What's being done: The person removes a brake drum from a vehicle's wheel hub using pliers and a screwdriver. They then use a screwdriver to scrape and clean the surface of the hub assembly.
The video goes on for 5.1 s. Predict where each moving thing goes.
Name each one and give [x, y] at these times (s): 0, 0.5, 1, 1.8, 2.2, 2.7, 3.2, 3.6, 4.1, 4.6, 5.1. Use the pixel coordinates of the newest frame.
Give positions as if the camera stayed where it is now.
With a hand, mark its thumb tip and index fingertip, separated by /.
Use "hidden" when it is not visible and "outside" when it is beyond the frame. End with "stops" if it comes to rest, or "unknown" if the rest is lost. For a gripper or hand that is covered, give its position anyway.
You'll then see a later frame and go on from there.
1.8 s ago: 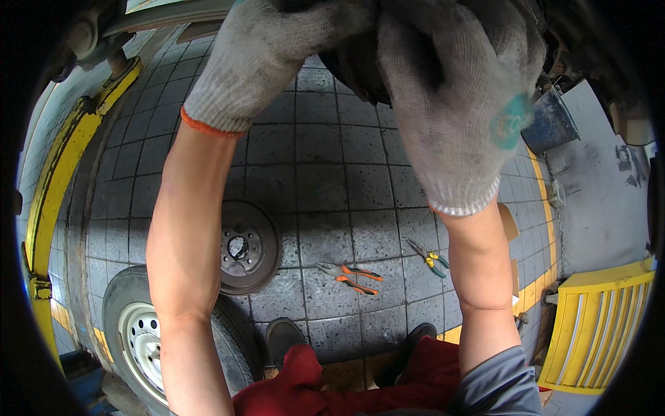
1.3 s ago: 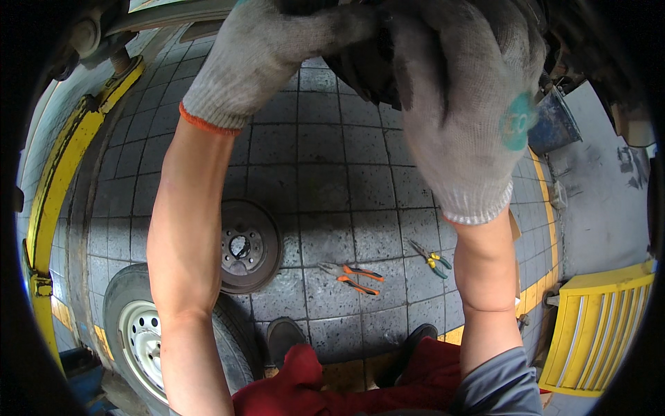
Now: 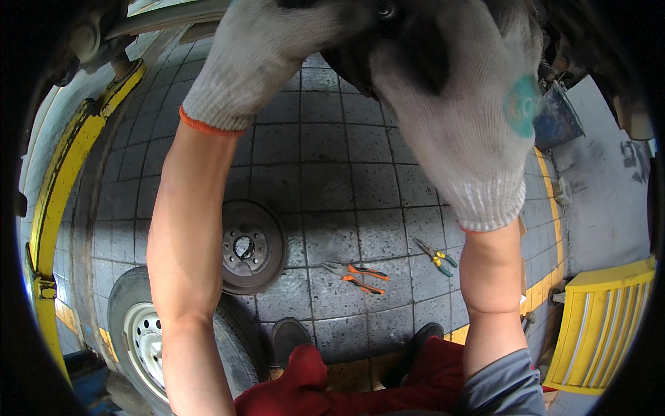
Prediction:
long-nose pliers with yellow and green handles: [437, 257] [437, 257] [432, 255] [444, 185] [451, 145] [445, 137] [443, 139] [450, 135] [424, 127] [386, 126] [371, 127]
left hand: [364, 14]/outside [324, 23]/outside unknown
right hand: [434, 46]/outside [494, 161]/[501, 144] [435, 268]/[446, 248] [459, 287]/[440, 249] [469, 259]/[446, 226] [481, 260]/[420, 256] [456, 265]/[433, 219] [466, 255]/[443, 193] [424, 250]/[402, 189] [443, 161]/[386, 137] [477, 202]/[330, 109]

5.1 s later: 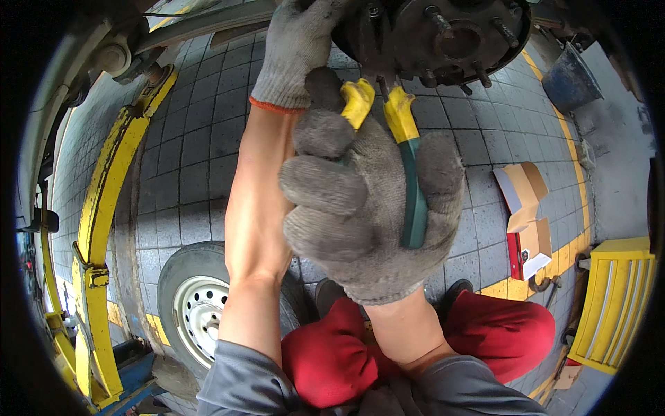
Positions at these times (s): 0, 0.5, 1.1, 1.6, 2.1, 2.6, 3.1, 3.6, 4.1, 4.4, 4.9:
long-nose pliers with yellow and green handles: [379, 101] [382, 102] [384, 105] [378, 220] [443, 216] [424, 212] [431, 198] [435, 161] [405, 143] [416, 142] [414, 169]
left hand: outside outside outside [260, 5]/outside [379, 76]/[370, 75] [388, 79]/[370, 91] [405, 84]/[404, 82] [389, 82]/[386, 88] [407, 81]/[390, 87] [402, 80]/[388, 85] [409, 78]/[399, 84]
right hand: [456, 145]/[347, 93] [443, 172]/[365, 136] [411, 176]/[345, 137] [406, 259]/[374, 217] [448, 239]/[440, 227] [428, 231]/[421, 221] [430, 218]/[425, 205] [437, 189]/[434, 162] [409, 188]/[407, 170] [420, 182]/[420, 161] [412, 197]/[417, 170]

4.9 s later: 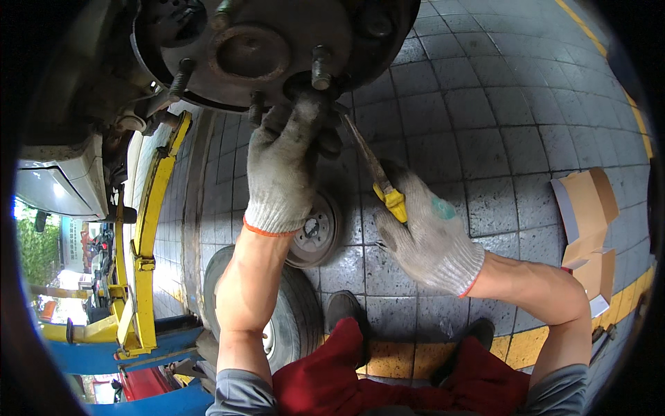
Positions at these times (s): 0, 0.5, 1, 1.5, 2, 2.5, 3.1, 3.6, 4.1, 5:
long-nose pliers with yellow and green handles: [388, 192] [382, 185] [368, 174] [364, 178] [370, 178] [378, 181] [374, 174] [362, 171] [348, 173] [336, 168]
left hand: [308, 96]/[325, 100] [321, 92]/[334, 92] [337, 94]/[351, 84] [326, 99]/[340, 95] [328, 97]/[338, 93] [340, 96]/[354, 97] [337, 117]/[337, 85] [332, 110]/[332, 82] [313, 103]/[326, 99] [334, 140]/[338, 119]
right hand: [385, 227]/[391, 194] [367, 228]/[367, 201] [334, 195]/[351, 168] [338, 207]/[366, 147] [348, 197]/[380, 146] [351, 191]/[373, 163] [359, 187]/[382, 149] [339, 178]/[366, 136] [327, 195]/[347, 137] [299, 179]/[331, 131]

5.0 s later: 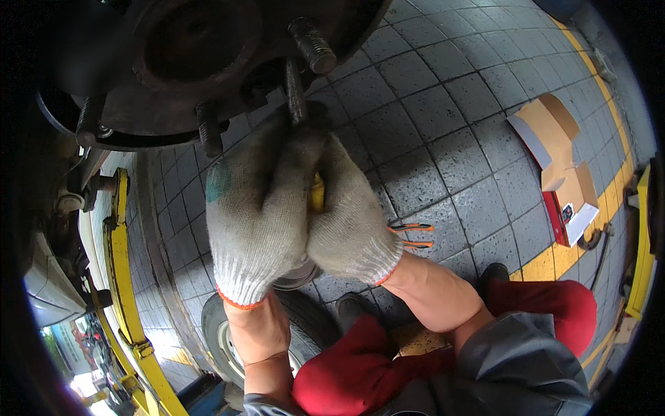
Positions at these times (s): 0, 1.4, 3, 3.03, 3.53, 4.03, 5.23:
long-nose pliers with yellow and green handles: [314, 177] [290, 169] hidden hidden [278, 170] [275, 153] [316, 153]
green-handled screwdriver: hidden hidden [570, 299] [570, 299] [562, 295] [511, 168] [421, 155]
left hand: [307, 145]/[300, 119] [316, 233]/[287, 181] [262, 170]/[254, 142] [258, 171]/[251, 143] [332, 209]/[314, 170] [327, 213]/[308, 182] [365, 193]/[354, 169]
right hand: [273, 203]/[293, 137] [285, 190]/[293, 157] [594, 264]/[598, 251] [587, 279]/[593, 265] [558, 267]/[565, 250] [457, 198]/[454, 155] [390, 188]/[381, 156]

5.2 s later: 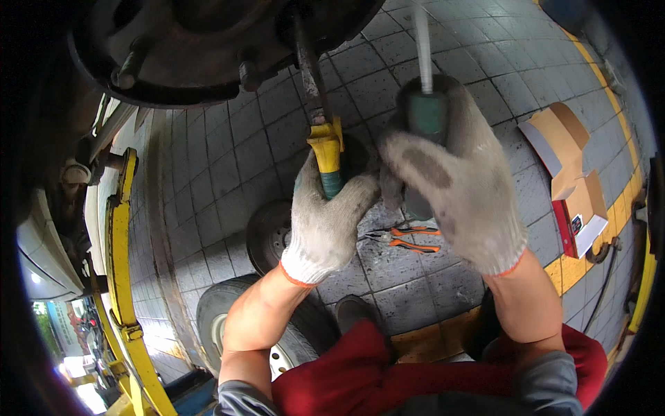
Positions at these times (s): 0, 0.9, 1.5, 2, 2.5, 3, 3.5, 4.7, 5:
long-nose pliers with yellow and green handles: [324, 137] [319, 148] [323, 159] [314, 162] [314, 142] [354, 125] [403, 113] [354, 119] [348, 122]
green-handled screwdriver: [427, 104] [366, 10] [345, 58] [312, 47] [407, 20] outside outside [423, 84] [424, 71]
left hand: [372, 181]/[363, 156] [344, 192]/[331, 151] [354, 194]/[342, 150] [348, 188]/[336, 156] [346, 173]/[329, 138] [393, 143]/[367, 117] [457, 124]/[423, 120] [391, 141]/[405, 136] [385, 135]/[400, 127]
right hand: [398, 169]/[390, 136] [334, 61]/[324, 31] [329, 93]/[318, 49] [349, 49]/[318, 41] [346, 47]/[364, 26] [385, 26]/[379, 6] [445, 31]/outside [406, 163]/[387, 123] [408, 155]/[387, 107]

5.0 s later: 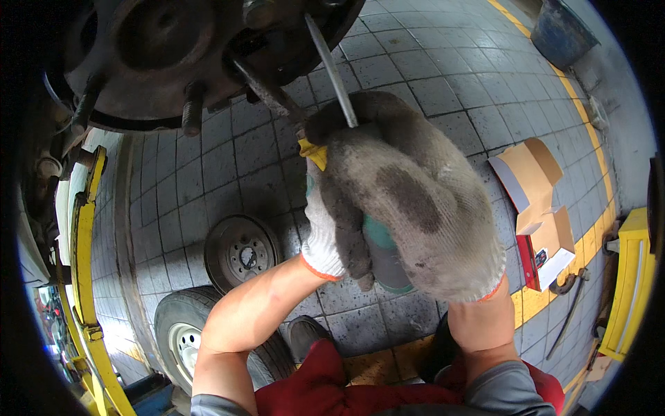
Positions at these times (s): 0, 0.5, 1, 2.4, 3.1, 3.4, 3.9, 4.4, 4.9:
long-nose pliers with yellow and green handles: [311, 148] [312, 141] [286, 150] [223, 168] [314, 220] [348, 237] [380, 231] [385, 229] hidden
green-handled screwdriver: [357, 135] [402, 120] [416, 94] [330, 101] [380, 171] [418, 168] [448, 192] [458, 203] hidden
left hand: [345, 165]/[363, 157] [361, 163]/[333, 140] [323, 178]/[290, 146] [233, 193]/[196, 159] [326, 250]/[316, 214] [353, 257]/[343, 240] [381, 249]/[368, 237] [301, 195]/[297, 183] [250, 264]/[244, 248]
right hand: [354, 201]/[337, 150] [416, 176]/[387, 115] [406, 166]/[366, 114] [319, 136]/[331, 117] [347, 189]/[346, 176] [404, 181]/[419, 166] [449, 203]/[456, 191] [447, 182]/[456, 164] [421, 180]/[423, 162]

